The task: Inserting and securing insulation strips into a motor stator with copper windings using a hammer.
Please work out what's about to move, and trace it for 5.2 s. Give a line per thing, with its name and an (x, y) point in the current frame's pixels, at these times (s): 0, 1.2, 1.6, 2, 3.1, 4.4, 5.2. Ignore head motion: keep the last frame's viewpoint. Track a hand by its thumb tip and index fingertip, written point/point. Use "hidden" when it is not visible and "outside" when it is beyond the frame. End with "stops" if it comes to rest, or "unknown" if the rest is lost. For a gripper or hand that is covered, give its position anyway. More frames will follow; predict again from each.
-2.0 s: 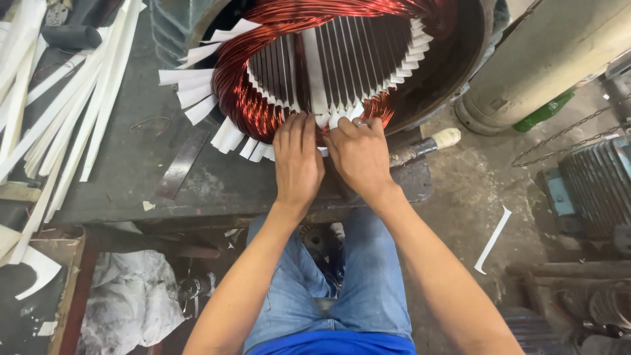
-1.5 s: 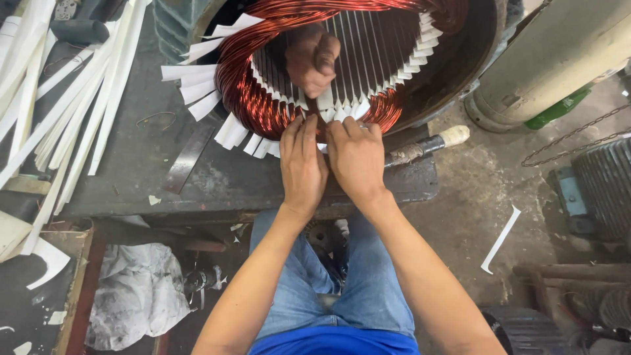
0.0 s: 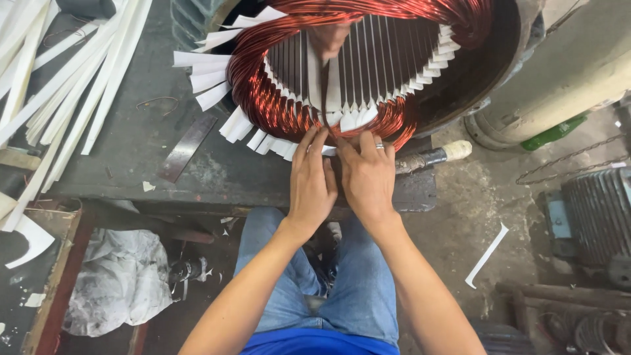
left hand: (323, 160)/(326, 131) (321, 164)/(330, 132) (324, 150)/(332, 127) (326, 147)/(332, 123) (330, 150)/(337, 129) (330, 144)/(336, 129) (327, 143)/(335, 128)

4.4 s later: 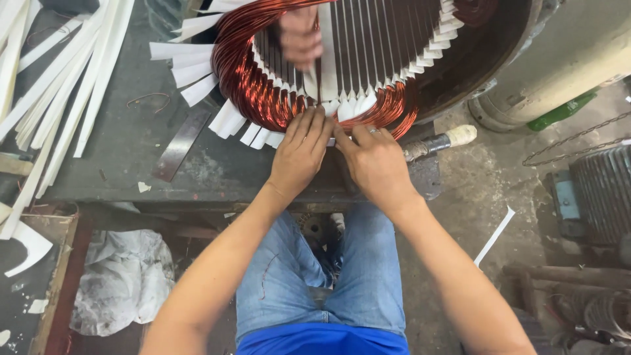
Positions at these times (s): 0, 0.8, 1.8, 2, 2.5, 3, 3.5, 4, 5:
white insulation strip with flared end: (327, 54) (327, 54) (327, 54) (327, 54) (327, 54) (327, 54) (327, 54) (318, 32) (390, 43)
off-white insulation strip: (310, 81) (310, 81) (310, 81) (310, 81) (310, 81) (310, 81) (310, 81) (310, 81) (356, 60)
right hand: (338, 143)/(337, 137) (336, 141)/(334, 132) (353, 153)/(355, 138) (353, 151)/(355, 141) (345, 144)/(366, 141) (345, 142)/(364, 144) (345, 128)/(358, 126) (324, 70)/(324, 52) (379, 80)/(390, 99)

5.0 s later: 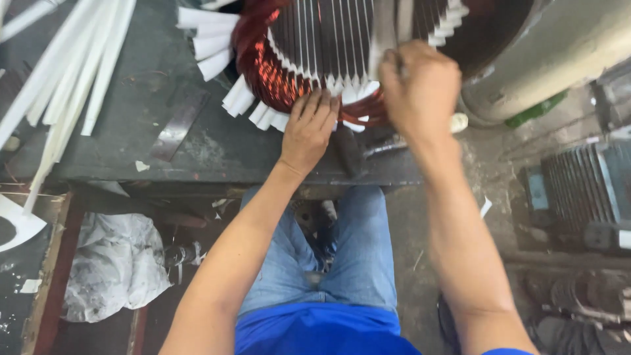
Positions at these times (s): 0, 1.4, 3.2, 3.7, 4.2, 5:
white insulation strip with flared end: (404, 20) (147, 110) (188, 98) stops
off-white insulation strip: (383, 30) (140, 120) (214, 98) stops
right hand: (387, 59)/(396, 78) (219, 173)/(210, 163) unknown

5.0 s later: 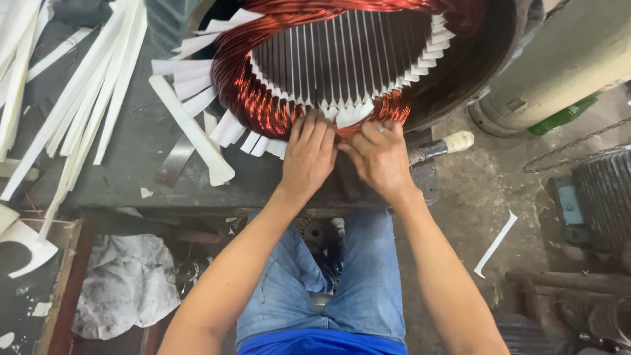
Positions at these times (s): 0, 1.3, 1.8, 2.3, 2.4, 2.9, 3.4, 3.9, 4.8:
left hand: (335, 140)/(329, 125) (334, 145)/(330, 127) (359, 154)/(336, 138) (356, 146)/(342, 130) (357, 146)/(341, 130) (361, 141)/(343, 124) (356, 140)/(344, 129) (367, 142)/(343, 130) (387, 131)/(371, 125)
right hand: (340, 147)/(354, 148) (341, 152)/(355, 152) (366, 149)/(380, 131) (363, 142)/(387, 137) (363, 141)/(387, 136) (379, 129)/(387, 132) (367, 140)/(385, 132) (376, 128)/(381, 128) (378, 191)/(380, 163)

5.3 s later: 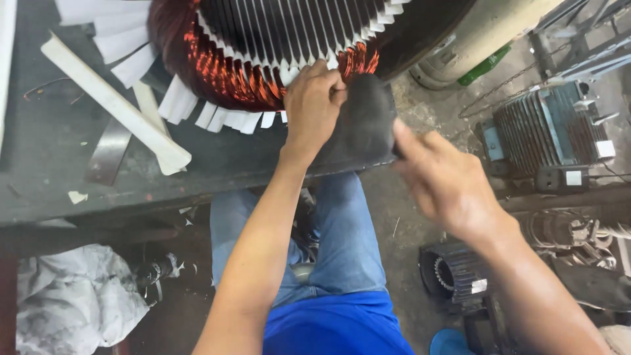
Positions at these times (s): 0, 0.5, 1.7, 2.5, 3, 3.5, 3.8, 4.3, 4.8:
black rubber mallet with taped handle: (394, 143) (356, 133) (443, 154) (373, 126) (331, 154) (309, 165) (319, 160) (475, 135) (386, 150)
left hand: (346, 87)/(333, 86) (332, 83)/(331, 85) (378, 139)/(357, 85) (332, 141)/(332, 101) (337, 124)/(350, 85) (321, 116)/(325, 82) (352, 128)/(353, 94) (329, 134)/(315, 94) (329, 132)/(312, 94)
right hand: (403, 166)/(400, 128) (366, 143)/(358, 111) (340, 178)/(337, 188) (376, 110)/(393, 81) (310, 139)/(301, 153) (347, 127)/(355, 88) (312, 136)/(316, 99) (466, 152)/(459, 136) (383, 152)/(380, 126)

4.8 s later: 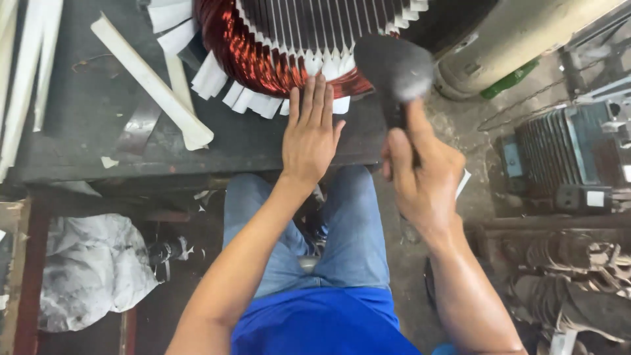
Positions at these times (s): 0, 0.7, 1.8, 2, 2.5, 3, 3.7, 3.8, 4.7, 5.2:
black rubber mallet with taped handle: (402, 123) (392, 108) (361, 140) (341, 128) (367, 139) (402, 160) (391, 132) stops
white insulation strip with flared end: (151, 82) (151, 82) (151, 82) (151, 82) (151, 82) (151, 82) (151, 82) (152, 63) (224, 171) (163, 89)
off-white insulation strip: (178, 81) (178, 81) (178, 81) (178, 81) (178, 81) (178, 81) (178, 81) (177, 85) (276, 169) (171, 69)
left hand: (347, 117)/(334, 77) (350, 125)/(347, 77) (388, 117)/(406, 78) (353, 118)/(384, 75) (380, 111)/(390, 84) (329, 112)/(328, 81) (219, 128)/(179, 101) (199, 132)/(177, 105) (278, 199)/(275, 190) (192, 110)/(172, 105)
right hand: (399, 129)/(399, 104) (392, 107)/(403, 74) (365, 90)/(364, 69) (364, 91)/(364, 64) (365, 111)/(364, 78) (380, 161)/(376, 137) (330, 148)/(325, 130) (305, 185)/(298, 168) (283, 216)/(272, 195) (264, 208)/(256, 169)

